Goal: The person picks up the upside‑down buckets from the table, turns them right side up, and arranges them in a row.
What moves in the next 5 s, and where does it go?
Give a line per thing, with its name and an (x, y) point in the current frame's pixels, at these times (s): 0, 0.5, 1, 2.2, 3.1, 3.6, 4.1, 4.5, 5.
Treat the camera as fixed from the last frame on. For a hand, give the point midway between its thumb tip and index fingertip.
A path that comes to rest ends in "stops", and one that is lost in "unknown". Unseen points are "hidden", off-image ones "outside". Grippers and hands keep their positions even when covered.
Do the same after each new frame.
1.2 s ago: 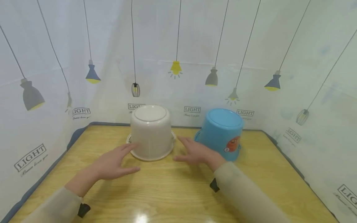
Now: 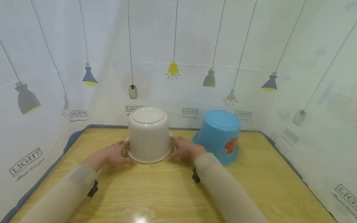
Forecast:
cream plastic bucket: (150, 134) (149, 134) (150, 135) (148, 129) (148, 121) (149, 120) (149, 120) (149, 121) (148, 123)
left hand: (136, 148) (137, 148) (137, 148) (132, 143) (129, 139) (129, 137) (128, 134) (127, 130) (127, 124)
right hand: (169, 145) (168, 144) (168, 145) (169, 140) (172, 139) (174, 135) (175, 131) (175, 126) (176, 122)

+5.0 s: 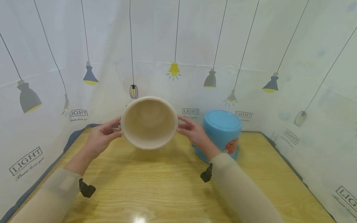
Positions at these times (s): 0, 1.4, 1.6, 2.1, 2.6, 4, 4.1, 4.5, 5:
left hand: (127, 124) (126, 113) (126, 111) (127, 112) (126, 113) (154, 142) (159, 146) (176, 153) (190, 154)
right hand: (176, 122) (176, 113) (176, 113) (174, 112) (175, 111) (190, 147) (193, 149) (203, 157) (222, 165)

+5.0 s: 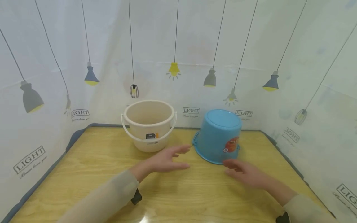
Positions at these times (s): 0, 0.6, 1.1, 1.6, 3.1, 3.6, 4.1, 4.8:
blue plastic bucket: (219, 136) (219, 136) (219, 136) (219, 136) (216, 131) (218, 128) (220, 121) (221, 120)
left hand: (190, 153) (196, 148) (198, 146) (199, 146) (197, 142) (199, 138) (197, 133) (197, 130)
right hand: (222, 163) (237, 153) (232, 149) (231, 150) (232, 146) (234, 145) (238, 142) (243, 136)

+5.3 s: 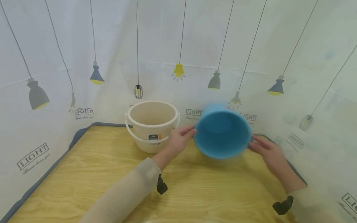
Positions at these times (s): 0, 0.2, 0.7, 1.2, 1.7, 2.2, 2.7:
left hand: (197, 127) (197, 127) (198, 129) (198, 127) (196, 124) (197, 118) (196, 117)
right hand: (246, 137) (246, 136) (248, 135) (247, 131) (245, 126) (244, 120) (239, 120)

